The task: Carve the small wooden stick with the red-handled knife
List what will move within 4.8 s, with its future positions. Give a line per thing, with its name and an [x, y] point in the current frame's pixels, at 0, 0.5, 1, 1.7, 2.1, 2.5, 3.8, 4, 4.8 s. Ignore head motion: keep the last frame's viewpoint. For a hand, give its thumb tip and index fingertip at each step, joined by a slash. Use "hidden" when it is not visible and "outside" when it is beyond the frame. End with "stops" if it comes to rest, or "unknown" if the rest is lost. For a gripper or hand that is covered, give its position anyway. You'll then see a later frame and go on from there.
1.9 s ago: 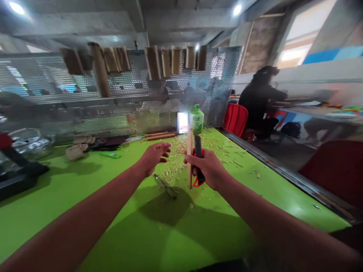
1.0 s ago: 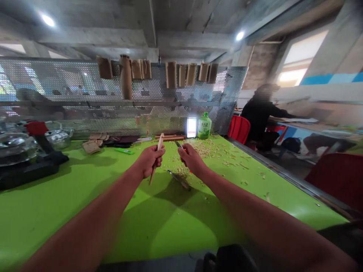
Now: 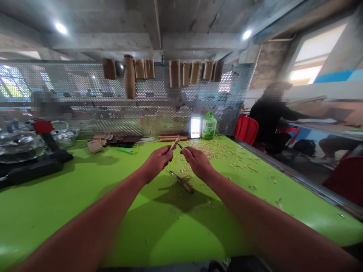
left hand: [175, 152]/[177, 153] [176, 152]/[175, 158] [175, 154]/[173, 160] [175, 154]/[172, 161] [175, 156]/[172, 163] [174, 155]/[174, 158] [177, 152]/[166, 157] stops
right hand: [182, 149]/[182, 157] [183, 148]/[187, 157] [182, 149]/[187, 158] [180, 150]/[188, 156] [179, 151]/[184, 162] [183, 148]/[187, 160] [176, 157]/[178, 157] stops

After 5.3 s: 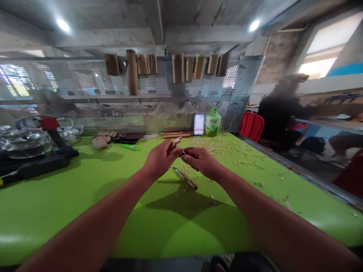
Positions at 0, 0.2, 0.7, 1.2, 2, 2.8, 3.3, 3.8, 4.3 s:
small wooden stick: [171, 149] [171, 148] [172, 149] [171, 149] [172, 150] [170, 159] stops
left hand: [181, 148]/[171, 154] [181, 147]/[170, 153] [182, 148]/[173, 153] [181, 148]/[173, 153] [182, 148]/[177, 152] [179, 146]/[182, 143] [181, 147]/[176, 145] [179, 143]/[180, 147] [176, 140]/[176, 150]
right hand: [181, 157]/[183, 162] [181, 156]/[186, 159] [181, 157]/[183, 163] [180, 156]/[187, 161] [180, 156]/[185, 164] [183, 151]/[185, 152] [191, 145]/[186, 150] [188, 148]/[184, 153] [188, 147]/[183, 154]

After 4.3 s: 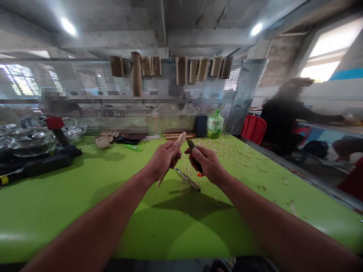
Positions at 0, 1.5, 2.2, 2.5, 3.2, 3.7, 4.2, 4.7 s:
small wooden stick: [172, 158] [176, 151] [175, 151] [175, 151] [175, 151] [179, 154] stops
left hand: [180, 141]/[180, 151] [184, 146]/[187, 148] [184, 146]/[187, 149] [184, 146]/[186, 150] [183, 146]/[182, 153] [185, 151]/[179, 159] stops
right hand: [192, 149]/[187, 155] [185, 155]/[193, 161] [186, 155]/[194, 162] [186, 155]/[195, 162] [187, 153]/[193, 155] [188, 153]/[197, 161] stops

